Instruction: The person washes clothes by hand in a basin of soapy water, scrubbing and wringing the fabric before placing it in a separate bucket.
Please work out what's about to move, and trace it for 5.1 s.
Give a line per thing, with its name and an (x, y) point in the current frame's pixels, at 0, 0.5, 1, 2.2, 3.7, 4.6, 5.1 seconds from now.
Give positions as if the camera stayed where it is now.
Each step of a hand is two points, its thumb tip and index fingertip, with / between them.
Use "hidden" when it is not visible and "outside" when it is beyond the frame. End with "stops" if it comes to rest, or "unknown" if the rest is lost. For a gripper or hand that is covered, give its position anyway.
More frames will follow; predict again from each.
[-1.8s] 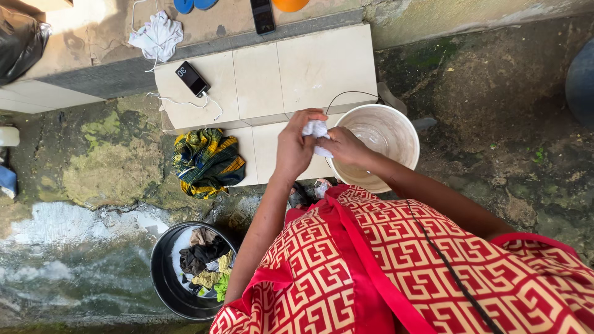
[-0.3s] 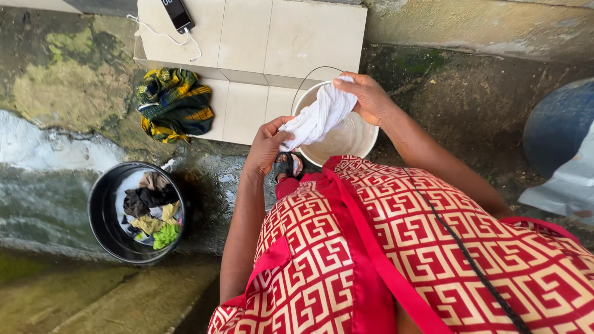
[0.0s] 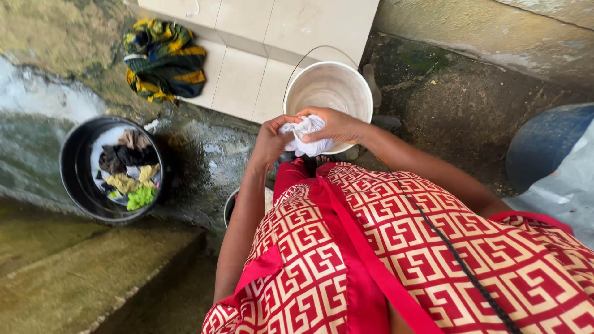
small white cloth: (307, 135) (303, 98) (288, 90) (319, 41) stops
grey plastic wash bucket: (243, 208) (243, 208) (243, 208) (243, 208) (233, 166) (255, 167) (257, 172)
cream-colored garment: (268, 199) (268, 199) (268, 199) (268, 199) (268, 199) (264, 164) (268, 169)
left hand: (297, 136)/(301, 124) (258, 133)/(260, 133) (259, 134)/(262, 133) (285, 104)/(289, 103) (228, 200)/(231, 202) (244, 199)/(238, 201) (244, 204)/(240, 204)
right hand: (306, 140)/(297, 123) (310, 96)/(306, 94) (294, 89)/(290, 89) (338, 32)/(344, 30) (252, 150)/(243, 137) (270, 141)/(267, 136) (265, 141)/(263, 139)

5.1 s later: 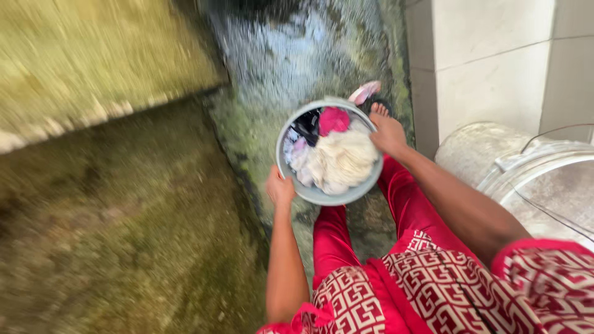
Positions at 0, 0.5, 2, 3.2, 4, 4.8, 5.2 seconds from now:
grey plastic wash bucket: (329, 153) (404, 157) (538, 164) stops
cream-colored garment: (343, 160) (435, 175) (515, 161) (520, 171) outside (478, 148) (499, 153)
left hand: (287, 177)/(282, 173) (326, 164)/(320, 163) (429, 156)/(474, 120) (405, 116)/(404, 105) (463, 125)/(454, 100) (395, 118)/(399, 101) (395, 113)/(404, 99)
right hand: (374, 132)/(373, 126) (442, 153)/(447, 147) (402, 143)/(407, 140) (445, 162)/(453, 161) (455, 172)/(495, 168) (393, 139)/(384, 138) (414, 142)/(418, 139)

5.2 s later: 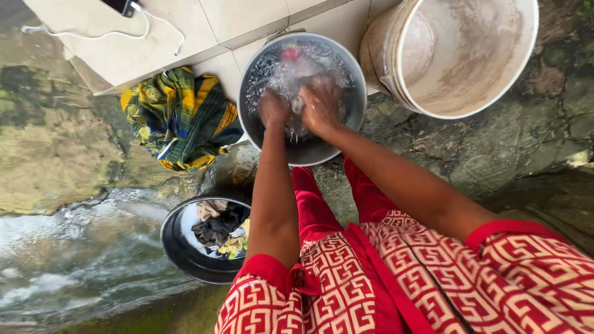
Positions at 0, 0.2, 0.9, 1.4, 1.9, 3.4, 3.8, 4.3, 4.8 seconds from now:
cream-colored garment: (299, 85) (305, 75) (290, 89) (296, 101) (280, 112) (301, 112) (277, 109) (292, 105) (294, 99)
left hand: (287, 105)/(275, 92) (296, 97)/(279, 91) (272, 84)/(292, 84) (281, 82)/(288, 92) (272, 76)/(278, 77) (267, 146)/(242, 124) (248, 126)/(246, 119) (276, 96)/(257, 95) (252, 115)/(259, 92)
right hand: (308, 108)/(308, 97) (303, 91)/(326, 75) (269, 130)/(274, 108) (279, 65)/(294, 74) (262, 139)/(276, 101) (345, 42)/(337, 29) (325, 74)/(315, 61) (306, 94)/(302, 75) (304, 108)/(307, 108)

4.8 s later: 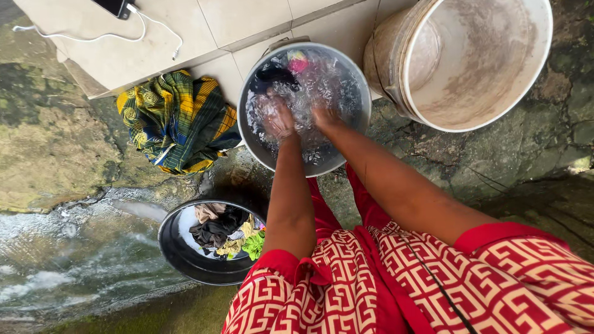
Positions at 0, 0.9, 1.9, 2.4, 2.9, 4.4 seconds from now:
cream-colored garment: (304, 104) (294, 116) (301, 106) (288, 151) (303, 129) (310, 123)
left hand: (262, 119)/(270, 95) (267, 122)/(273, 114) (296, 91)/(303, 105) (269, 110)/(293, 110) (277, 102)/(288, 97) (270, 108)/(282, 102)
right hand: (315, 114)/(318, 113) (306, 94)/(316, 62) (306, 74)/(309, 83) (275, 192)/(281, 175) (281, 102)/(291, 105) (271, 165)/(269, 161)

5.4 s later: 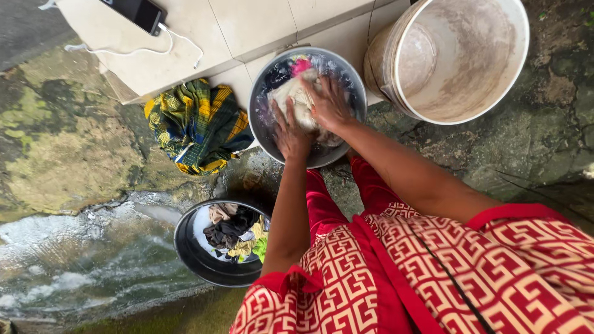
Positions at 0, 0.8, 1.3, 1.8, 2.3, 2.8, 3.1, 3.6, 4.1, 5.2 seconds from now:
cream-colored garment: (299, 100) (314, 119) (313, 104) (298, 102) (296, 100) (289, 129) (293, 115) (289, 127) (290, 125) (299, 133)
left hand: (314, 135)/(288, 98) (314, 130)/(305, 122) (305, 124)/(298, 118) (290, 108)/(309, 120) (296, 118)/(306, 115) (277, 117)/(302, 114) (291, 115)/(303, 108) (263, 113)/(278, 103) (292, 102)/(296, 98) (283, 137)/(268, 116)
right hand: (315, 107)/(301, 82) (313, 110)/(314, 88) (323, 106)/(327, 87) (309, 102)/(306, 93) (317, 80)/(310, 62) (288, 153)/(288, 126) (282, 145)/(292, 133) (280, 132)/(268, 112) (274, 164)/(289, 147) (294, 118)/(291, 113)

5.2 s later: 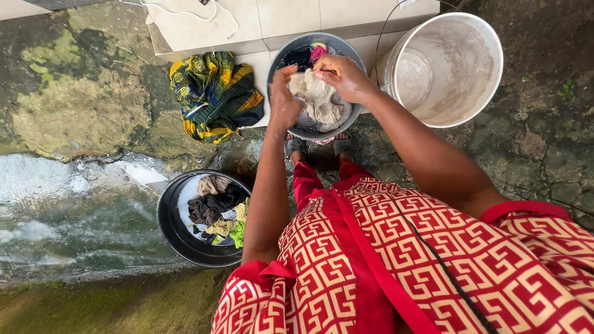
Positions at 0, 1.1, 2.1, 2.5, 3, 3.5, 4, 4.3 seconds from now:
cream-colored garment: (316, 94) (319, 76) (320, 102) (322, 107) (328, 89) (321, 89) (325, 90) (326, 110)
left hand: (301, 94)/(294, 73) (291, 76)/(287, 69) (310, 125)/(309, 115) (316, 128)/(306, 121) (319, 105)/(301, 89) (307, 71)/(311, 71) (315, 98)/(309, 89) (307, 99)/(296, 102)
right hand: (315, 76)/(314, 73) (346, 54)/(342, 51) (337, 114)/(327, 104) (336, 116)/(328, 111) (335, 94)/(332, 81) (350, 89)/(333, 71) (331, 100)/(331, 73) (330, 110)/(328, 94)

